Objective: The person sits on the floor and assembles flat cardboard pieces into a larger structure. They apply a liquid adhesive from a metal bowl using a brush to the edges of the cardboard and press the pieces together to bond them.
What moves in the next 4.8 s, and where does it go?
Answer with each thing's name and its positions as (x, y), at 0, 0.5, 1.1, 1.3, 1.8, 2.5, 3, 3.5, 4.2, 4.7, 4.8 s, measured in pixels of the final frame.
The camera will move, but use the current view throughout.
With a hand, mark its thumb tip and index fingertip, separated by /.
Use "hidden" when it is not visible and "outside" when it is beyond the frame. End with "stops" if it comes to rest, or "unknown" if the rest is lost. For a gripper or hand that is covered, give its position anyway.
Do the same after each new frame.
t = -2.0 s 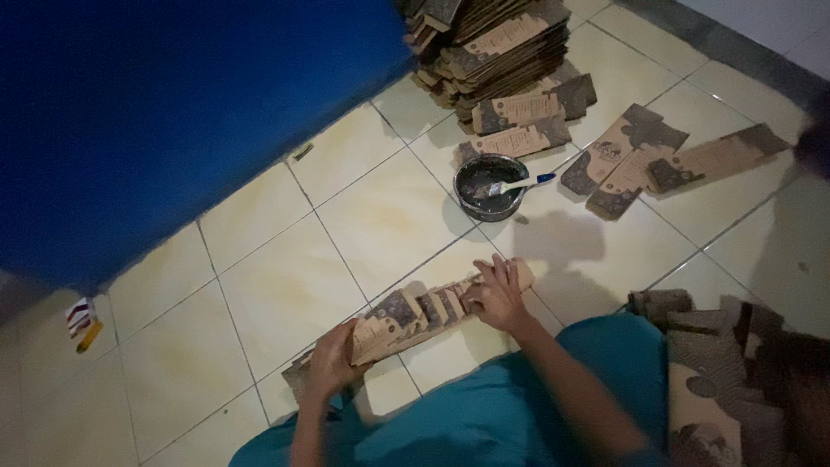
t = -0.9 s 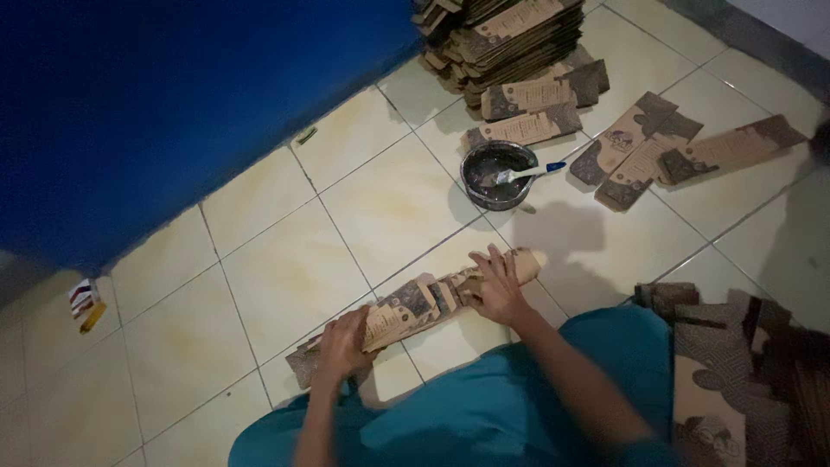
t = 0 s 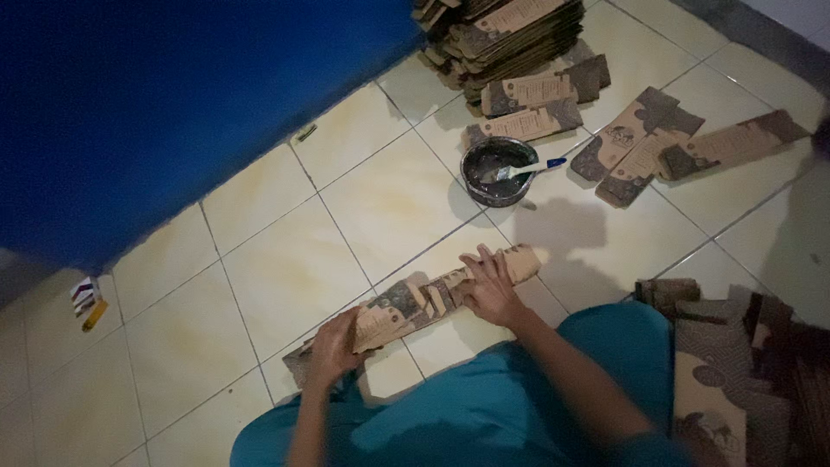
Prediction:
right hand: (466, 299)/(464, 293) (464, 303)/(463, 293) (460, 303)/(455, 289) (458, 303)/(453, 296) (456, 306)/(452, 294) (450, 310)/(447, 297) (449, 310)/(445, 302) (447, 310)/(445, 301) (442, 312)/(436, 302) (436, 321)/(419, 304) (435, 323)/(415, 311)

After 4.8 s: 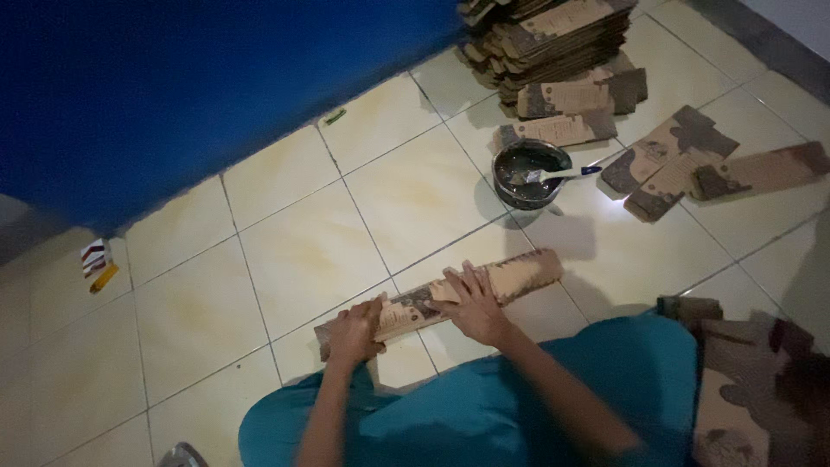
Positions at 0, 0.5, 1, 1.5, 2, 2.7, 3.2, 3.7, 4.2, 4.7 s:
blue-tipped glue brush: (555, 174) (555, 174) (554, 175) (558, 152) (495, 275) (490, 306) (455, 306) (478, 305) (489, 296) (512, 299)
left hand: (381, 352)/(378, 296) (422, 313)/(414, 288) stops
right hand: (448, 315)/(429, 302) (455, 312)/(442, 291) (580, 176)/(606, 171) (576, 154)/(577, 155) (527, 270)/(532, 276) (499, 302)/(505, 307) (476, 298)/(484, 304) (491, 302)/(500, 303) (505, 294)/(514, 296) (527, 292)/(537, 294)

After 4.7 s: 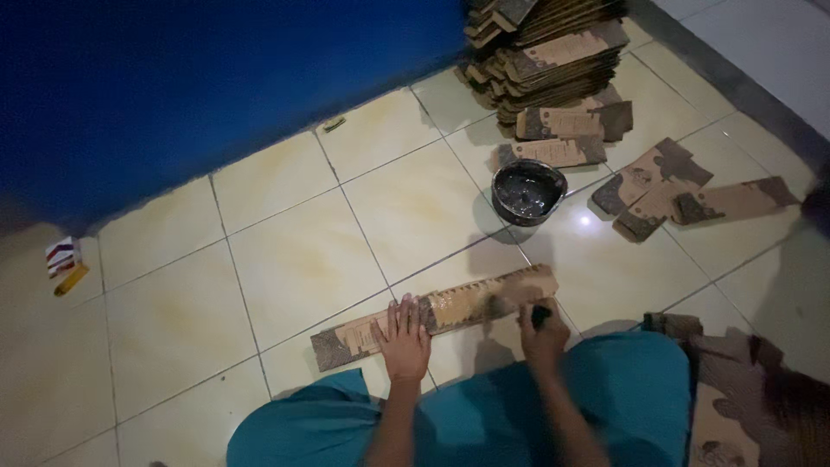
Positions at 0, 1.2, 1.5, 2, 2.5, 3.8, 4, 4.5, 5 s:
blue-tipped glue brush: (523, 309) (556, 288) (565, 284) (574, 296) (574, 287) (578, 279) (560, 286) (554, 291) (565, 209)
right hand: (529, 304)/(538, 306) (561, 288)/(566, 296) (571, 286)/(576, 294) (579, 294)/(584, 302) (583, 285)/(588, 295) (588, 279)/(593, 287) (568, 290)/(572, 295) (555, 289)/(561, 301) (598, 224)/(590, 223)

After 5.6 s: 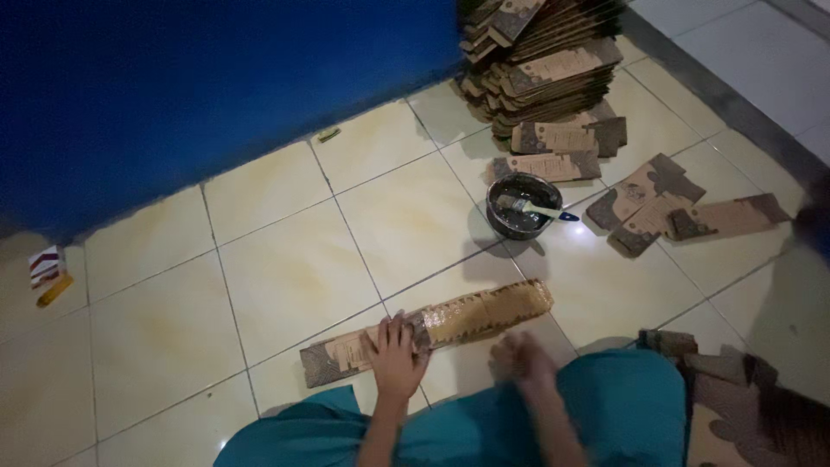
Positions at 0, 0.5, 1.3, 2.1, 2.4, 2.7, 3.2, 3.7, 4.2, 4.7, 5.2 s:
fanned stack of cardboard sleeves: (427, 330) (395, 307) (381, 289) stops
printed cardboard sleeve: hidden hidden (392, 341) (416, 365) (416, 366) (417, 367) (424, 363) hidden hidden hidden hidden
printed cardboard sleeve: hidden hidden hidden hidden hidden hidden (349, 355) (437, 350) (425, 352) stops
left hand: (426, 349)/(407, 322) (403, 331)/(377, 308) (421, 337)/(404, 308) (445, 337)/(446, 310) (448, 339)/(444, 313) (449, 335)/(443, 317) (383, 329)/(347, 297) (448, 323)/(442, 288) (454, 329)/(461, 301) (453, 330)/(457, 304) (455, 330)/(456, 306)
right hand: (530, 330)/(514, 331) (460, 292)/(448, 291) (439, 325)/(437, 309) (464, 335)/(457, 319) (462, 336)/(458, 321) (467, 352)/(458, 326) (481, 315)/(478, 303) (465, 333)/(471, 306) (473, 335)/(468, 309) (467, 331)/(470, 307) (468, 334)/(477, 305)

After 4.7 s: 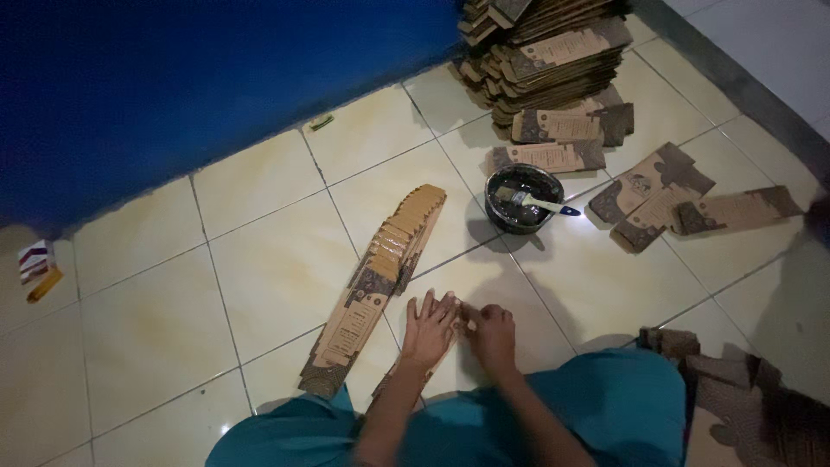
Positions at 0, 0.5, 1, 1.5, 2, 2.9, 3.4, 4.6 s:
printed cardboard sleeve: hidden hidden hidden (345, 336) (441, 345) (432, 359) (432, 361) (437, 365)
left hand: (450, 327)/(454, 300) (452, 327)/(453, 303) (453, 324)/(454, 305) (382, 313)/(351, 278) (457, 311)/(450, 276) (452, 325)/(449, 305) (447, 330)/(445, 308) (403, 331)/(384, 289)
right hand: (464, 329)/(467, 305) (465, 332)/(475, 303) (466, 335)/(464, 315) (488, 309)/(489, 295) (469, 328)/(470, 315) (468, 324)/(462, 305) (466, 333)/(461, 311) (472, 321)/(472, 306)

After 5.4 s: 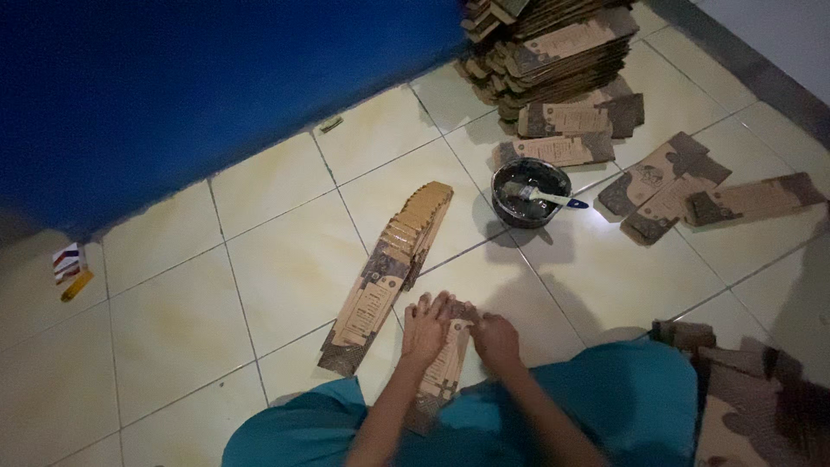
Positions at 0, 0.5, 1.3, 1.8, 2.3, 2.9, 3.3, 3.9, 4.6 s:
printed cardboard sleeve: hidden hidden (374, 319) (379, 325) (380, 327) (439, 369) stops
left hand: (447, 322)/(449, 299) (447, 331)/(449, 309) (385, 310)/(352, 278) (387, 333)/(383, 293) (389, 328)/(388, 291) (455, 317)/(453, 276) (445, 332)/(451, 309) (451, 341)/(450, 313) (448, 340)/(447, 314)
right hand: (469, 328)/(474, 318) (470, 333)/(467, 312) (490, 312)/(490, 297) (475, 321)/(474, 305) (467, 326)/(466, 308) (465, 336)/(467, 324) (475, 332)/(472, 323) (471, 337)/(467, 319) (474, 335)/(468, 312)

